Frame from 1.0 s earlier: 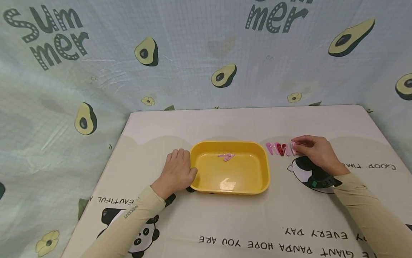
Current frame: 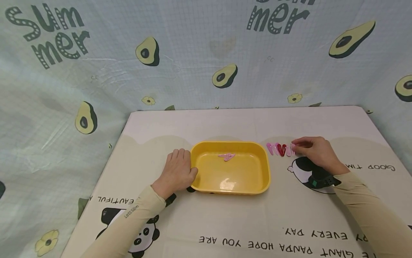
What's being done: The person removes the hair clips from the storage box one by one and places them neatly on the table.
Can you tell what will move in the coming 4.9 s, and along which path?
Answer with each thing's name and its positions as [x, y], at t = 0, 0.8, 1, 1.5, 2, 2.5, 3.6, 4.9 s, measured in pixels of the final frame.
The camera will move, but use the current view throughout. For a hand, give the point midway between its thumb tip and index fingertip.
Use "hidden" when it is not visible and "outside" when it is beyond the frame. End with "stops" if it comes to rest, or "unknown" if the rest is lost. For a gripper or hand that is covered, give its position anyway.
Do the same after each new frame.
right hand: [290, 146] [289, 140] [284, 137] [262, 135] [236, 141] [222, 150] [220, 157] [219, 162]

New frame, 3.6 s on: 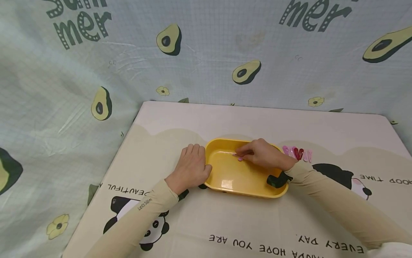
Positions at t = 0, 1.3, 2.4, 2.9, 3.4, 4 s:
light pink hair clip: [238, 155] [239, 162] [241, 162] [249, 161] [260, 157] [285, 150]
right hand: [236, 157] [235, 162] [237, 163] [245, 161] [256, 155] [281, 147]

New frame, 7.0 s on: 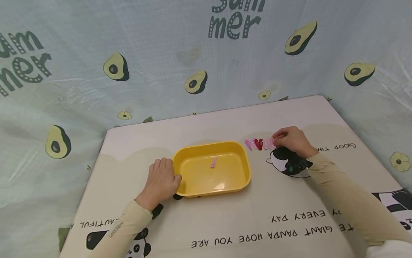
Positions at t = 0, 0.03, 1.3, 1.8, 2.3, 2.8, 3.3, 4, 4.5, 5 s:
right hand: [270, 140] [270, 140] [245, 126] [218, 143] [208, 154] [205, 160] [205, 164] [206, 168] [207, 167] [211, 161]

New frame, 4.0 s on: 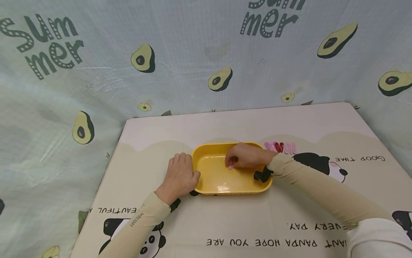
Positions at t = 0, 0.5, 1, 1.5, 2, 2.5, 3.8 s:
light pink hair clip: [232, 166] [231, 165] [236, 159] [247, 150] [265, 140] [285, 136] [299, 146]
right hand: [226, 168] [227, 166] [232, 161] [243, 151] [263, 139] [282, 135] [296, 142]

